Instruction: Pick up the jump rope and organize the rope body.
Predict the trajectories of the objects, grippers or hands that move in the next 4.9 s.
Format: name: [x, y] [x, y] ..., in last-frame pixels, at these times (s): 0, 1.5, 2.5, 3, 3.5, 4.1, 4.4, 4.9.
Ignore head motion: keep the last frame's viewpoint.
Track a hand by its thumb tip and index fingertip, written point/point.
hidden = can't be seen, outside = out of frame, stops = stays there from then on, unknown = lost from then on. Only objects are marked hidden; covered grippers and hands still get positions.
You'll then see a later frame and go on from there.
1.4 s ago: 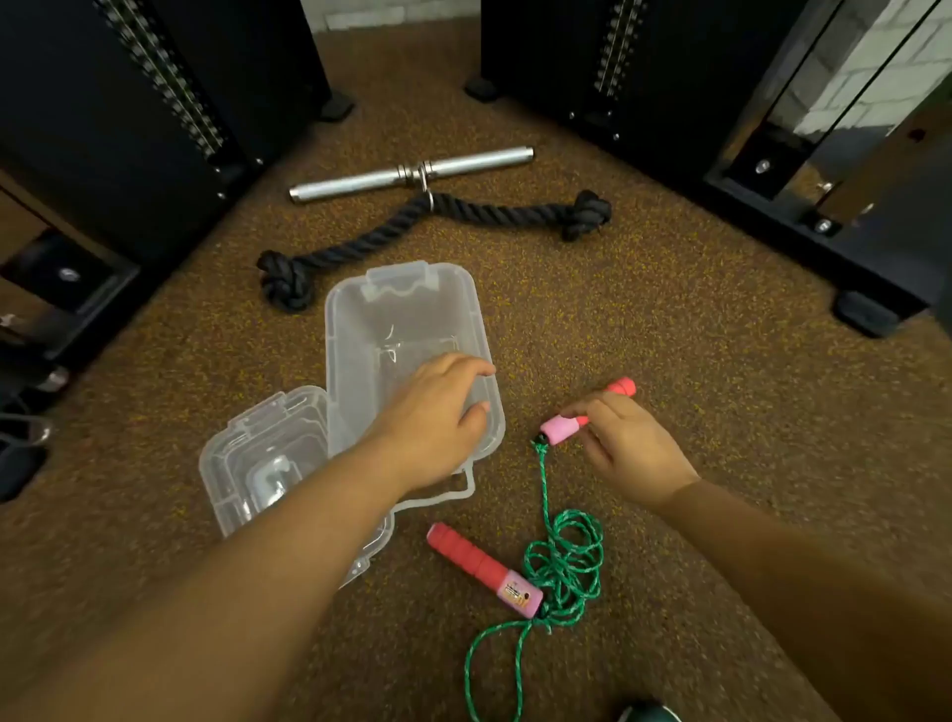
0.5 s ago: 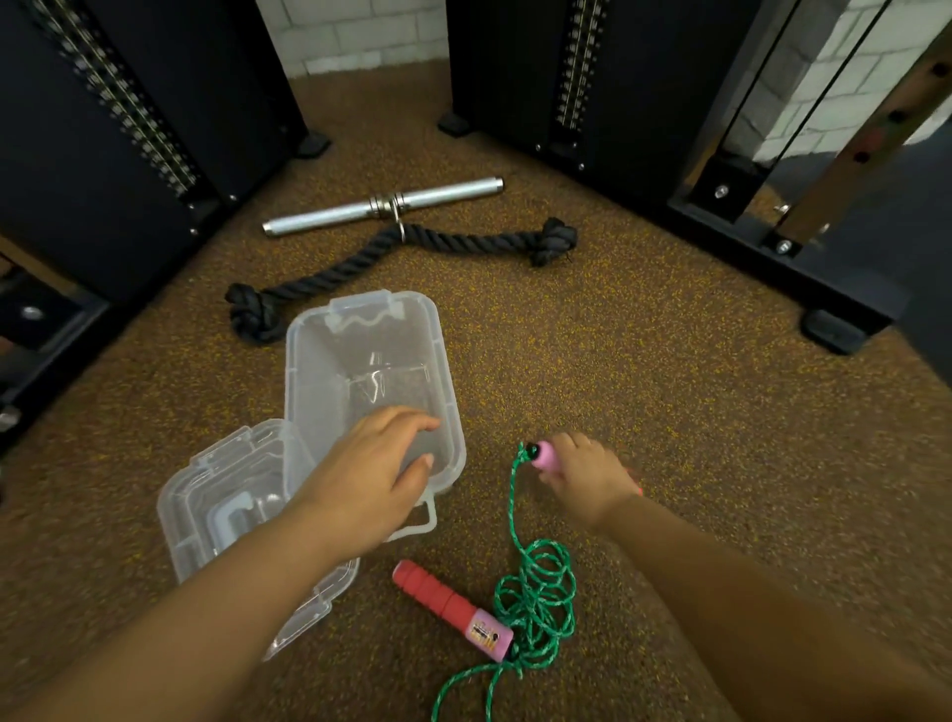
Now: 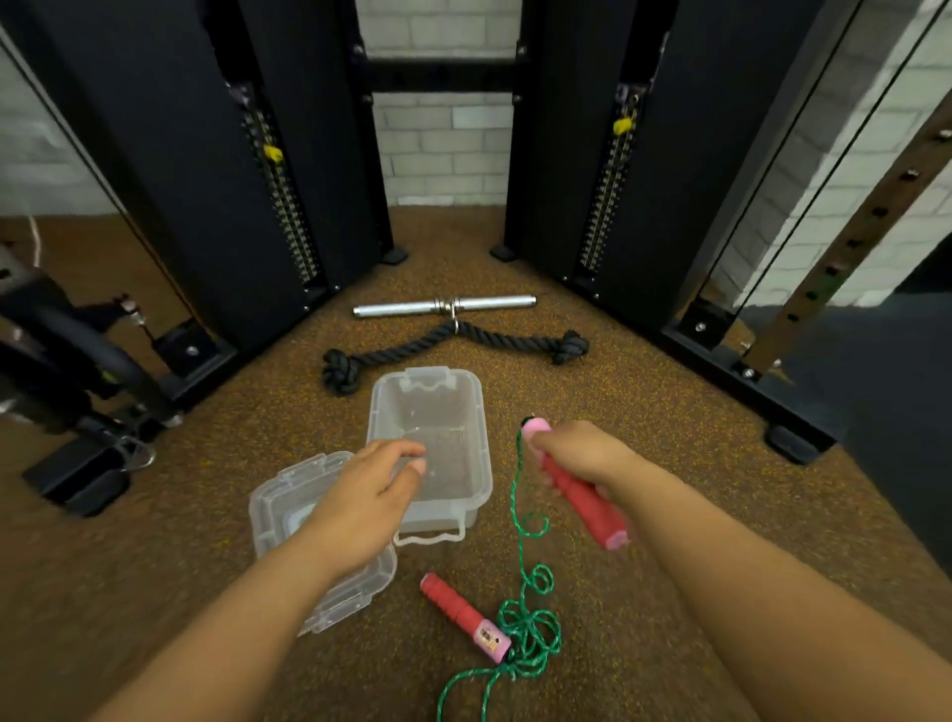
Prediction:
green jump rope with red and pink handles: [527, 573] [411, 687] [367, 717] [348, 638] [330, 603] [358, 627] [328, 561] [308, 661]
left hand: [421, 456]/[432, 445] [373, 446]/[431, 464] [414, 494]/[466, 540] [328, 428]/[398, 441] [383, 500]/[432, 554] [367, 448]/[415, 472] [293, 409]/[370, 405] [376, 458]/[437, 532]
right hand: [532, 443]/[538, 461] [373, 631]/[365, 637] [428, 537]/[406, 532] [401, 557]/[408, 557] [388, 481]/[388, 524] [422, 478]/[409, 523] [386, 545]/[408, 543] [418, 448]/[409, 498]

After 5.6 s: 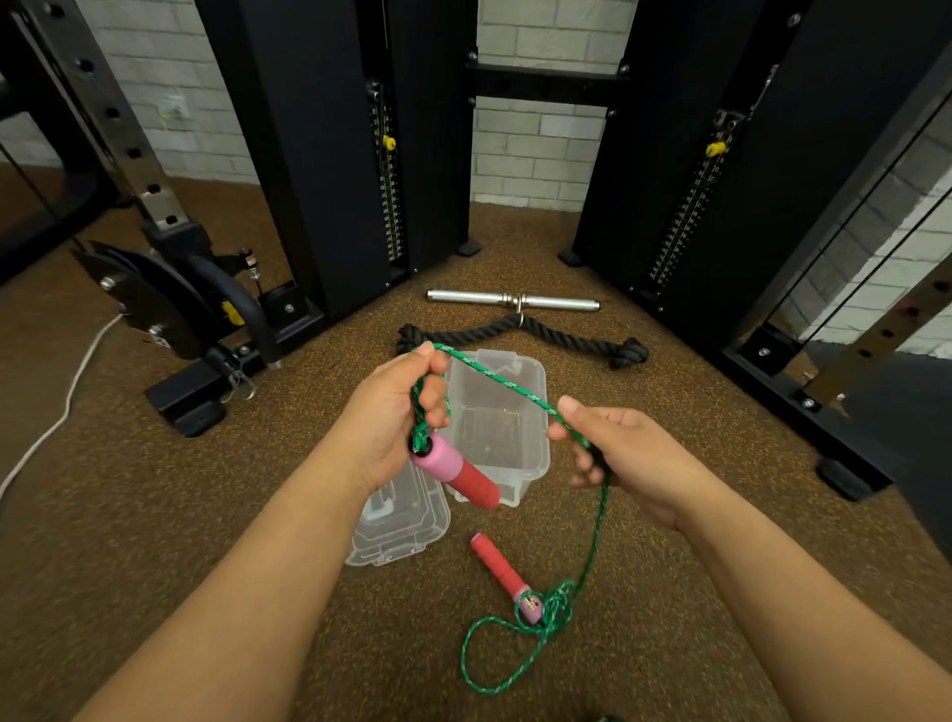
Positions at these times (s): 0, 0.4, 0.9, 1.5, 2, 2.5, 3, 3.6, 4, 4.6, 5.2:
green jump rope with red and pink handles: [451, 464] [450, 458] [479, 503] [481, 470] [493, 480] [484, 480] [488, 470] [501, 470] [507, 484] [485, 471] [502, 459]
left hand: [434, 346]/[447, 368] [420, 340]/[431, 358] [497, 384]/[509, 412] [458, 349]/[525, 363] [504, 376]/[554, 459] [533, 429]/[549, 450] [485, 357]/[534, 364] [507, 366]/[542, 414] [546, 441]/[570, 464] [520, 409]/[525, 438] [509, 366]/[542, 404]
right hand: [557, 404]/[537, 436] [548, 467]/[540, 470] [544, 470]/[537, 428] [519, 458]/[516, 484] [546, 395]/[536, 428] [565, 383]/[559, 410] [537, 420]/[525, 444] [527, 422]/[516, 450] [557, 397]/[542, 423] [518, 441]/[503, 448] [533, 417]/[523, 435]

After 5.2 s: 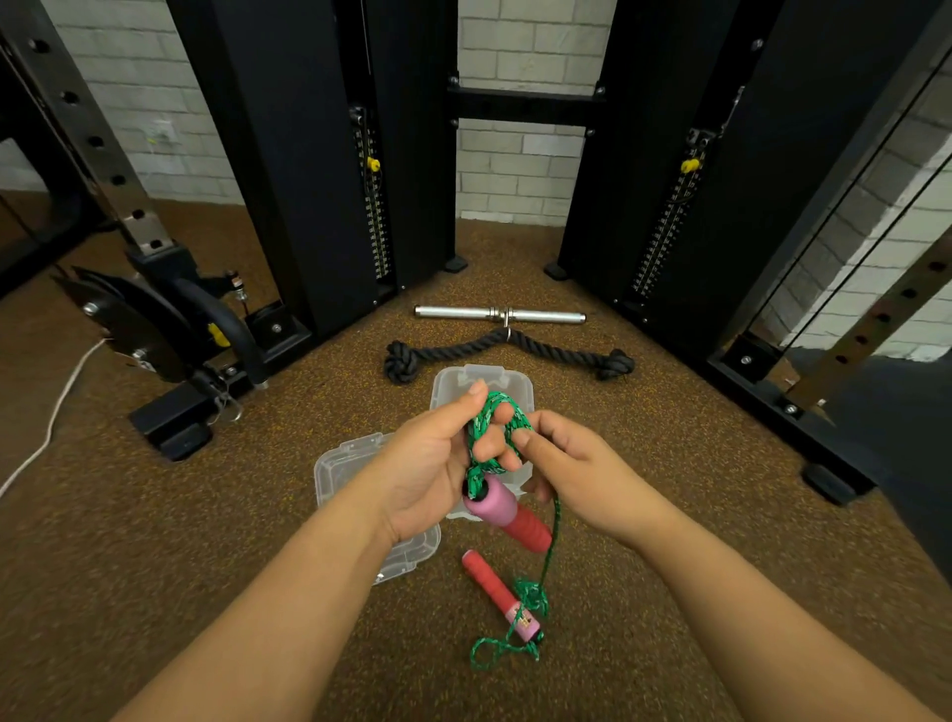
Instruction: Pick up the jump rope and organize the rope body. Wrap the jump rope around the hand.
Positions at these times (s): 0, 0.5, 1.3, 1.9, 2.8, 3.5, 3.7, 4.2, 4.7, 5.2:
green jump rope with red and pink handles: [483, 476] [469, 441] [503, 506] [478, 452] [468, 486] [420, 440] [428, 441] [474, 443] [518, 471] [494, 409]
left hand: [487, 385]/[521, 421] [461, 386]/[501, 375] [536, 471]/[554, 495] [500, 399]/[541, 434] [505, 428]/[523, 465] [416, 355]/[431, 390] [419, 354]/[435, 384] [477, 396]/[511, 421] [486, 409]/[512, 435] [414, 371]/[435, 396]
right hand: [514, 434]/[505, 452] [521, 455]/[508, 473] [530, 416]/[532, 424] [542, 407]/[536, 434] [525, 413]/[515, 446] [535, 434]/[515, 443] [546, 416]/[526, 439] [477, 480]/[470, 513] [543, 397]/[530, 432] [547, 435]/[543, 420]

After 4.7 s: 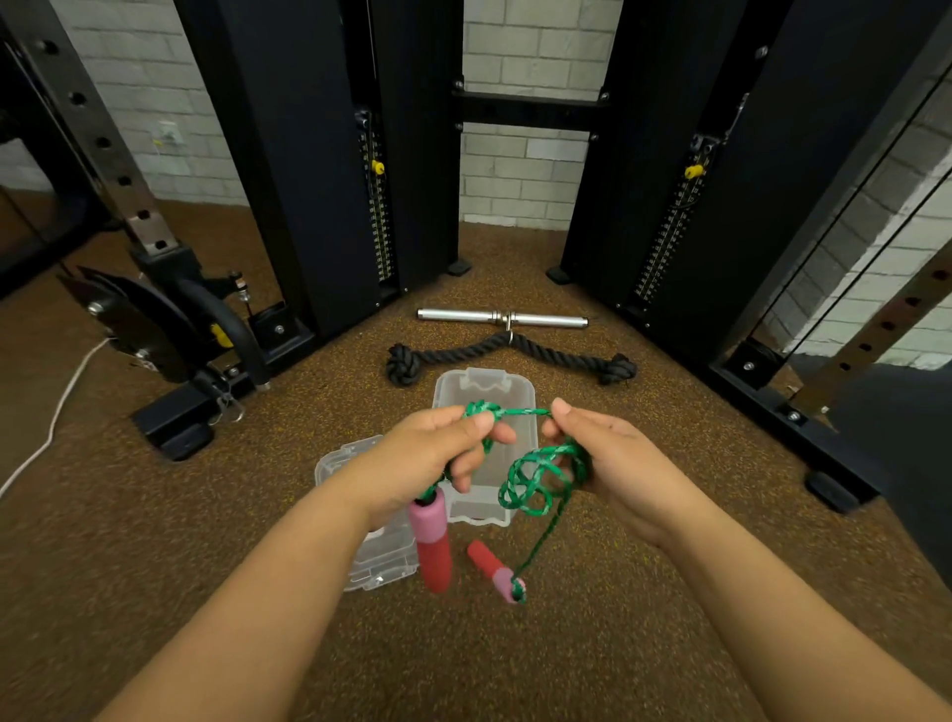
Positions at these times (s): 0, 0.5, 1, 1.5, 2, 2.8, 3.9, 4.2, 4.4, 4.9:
green jump rope with red and pink handles: [521, 476] [497, 414] [497, 392] [465, 454] [475, 459] [488, 484] [492, 461] [488, 489] [493, 455] [487, 418]
left hand: [489, 413]/[514, 440] [417, 374]/[438, 400] [420, 377]/[441, 399] [472, 391]/[483, 426] [480, 379]/[476, 433] [496, 412]/[534, 478] [490, 411]/[515, 442] [521, 457]/[534, 486] [510, 457]/[524, 479] [490, 418]/[504, 444]
right hand: [547, 403]/[533, 437] [550, 440]/[546, 425] [625, 411]/[610, 409] [544, 441]/[541, 399] [524, 421]/[517, 443] [554, 387]/[537, 423] [472, 523]/[510, 539] [530, 443]/[535, 457] [535, 431]/[524, 439] [528, 445]/[528, 465]

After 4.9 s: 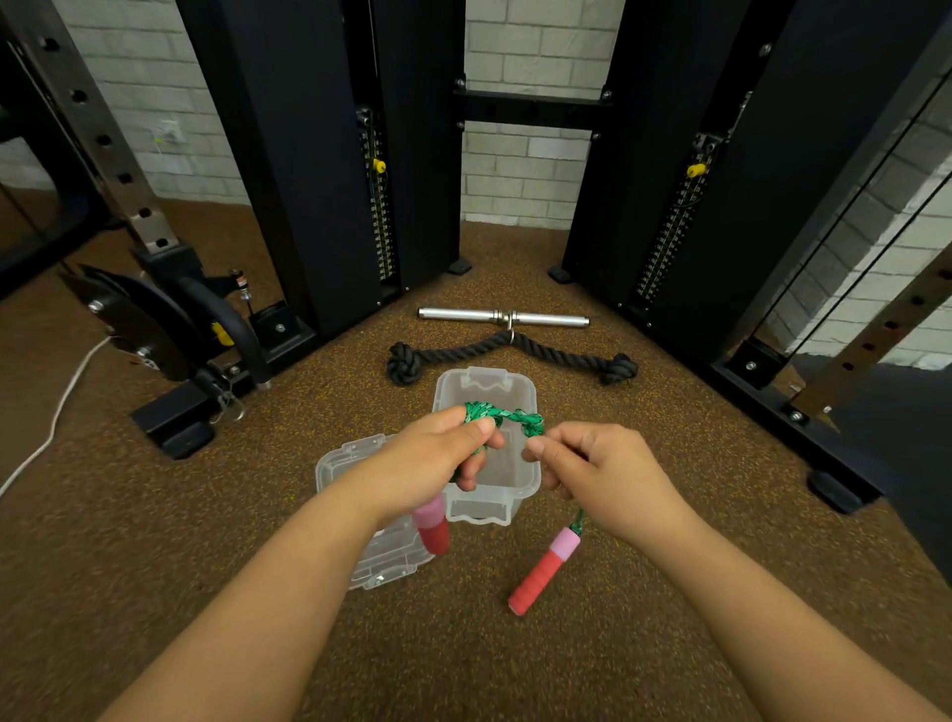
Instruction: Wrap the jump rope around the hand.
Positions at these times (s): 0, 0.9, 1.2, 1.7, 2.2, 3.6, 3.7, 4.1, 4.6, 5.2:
green jump rope with red and pink handles: [488, 417] [489, 415] [458, 399] [432, 419] [484, 460] [475, 440] [459, 431] [444, 422] [488, 458] [463, 441]
left hand: [491, 416]/[504, 443] [491, 417]/[503, 438] [452, 398]/[469, 420] [427, 371]/[441, 411] [489, 402]/[490, 447] [460, 369]/[495, 406] [441, 366]/[492, 385] [398, 354]/[484, 388] [505, 416]/[495, 476] [455, 372]/[473, 409]
right hand: [529, 444]/[529, 464] [543, 419]/[530, 429] [517, 454]/[511, 447] [554, 441]/[553, 435] [496, 467]/[482, 406] [525, 437]/[502, 454] [517, 453]/[496, 474] [471, 486]/[455, 515] [539, 407]/[527, 444] [537, 414]/[531, 448]

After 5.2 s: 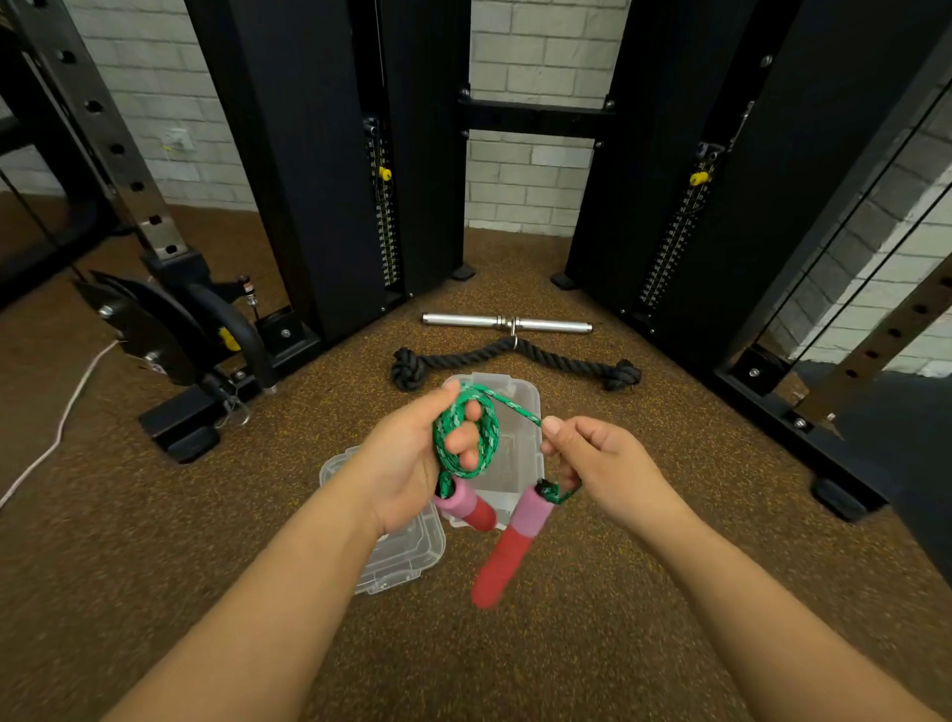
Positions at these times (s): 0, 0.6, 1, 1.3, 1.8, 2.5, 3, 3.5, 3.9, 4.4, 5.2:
green jump rope with red and pink handles: [470, 447] [455, 428] [498, 456] [489, 481] [499, 502] [507, 473] [490, 459] [482, 420] [501, 388] [491, 422] [488, 439]
left hand: [462, 379]/[480, 414] [443, 374]/[502, 413] [491, 383]/[507, 483] [474, 370]/[488, 445] [513, 502]/[521, 480] [500, 444]/[504, 415] [477, 423]/[475, 408] [466, 391]/[454, 387] [492, 365]/[495, 361] [488, 403]/[487, 404] [496, 443]/[461, 433]
right hand: [543, 420]/[537, 454] [460, 512]/[455, 519] [528, 441]/[523, 436] [508, 441]/[483, 404] [501, 493]/[490, 476] [506, 459]/[507, 447] [488, 542]/[478, 496] [470, 501]/[463, 473] [488, 441]/[492, 425] [475, 463]/[477, 457] [485, 474]/[500, 444]

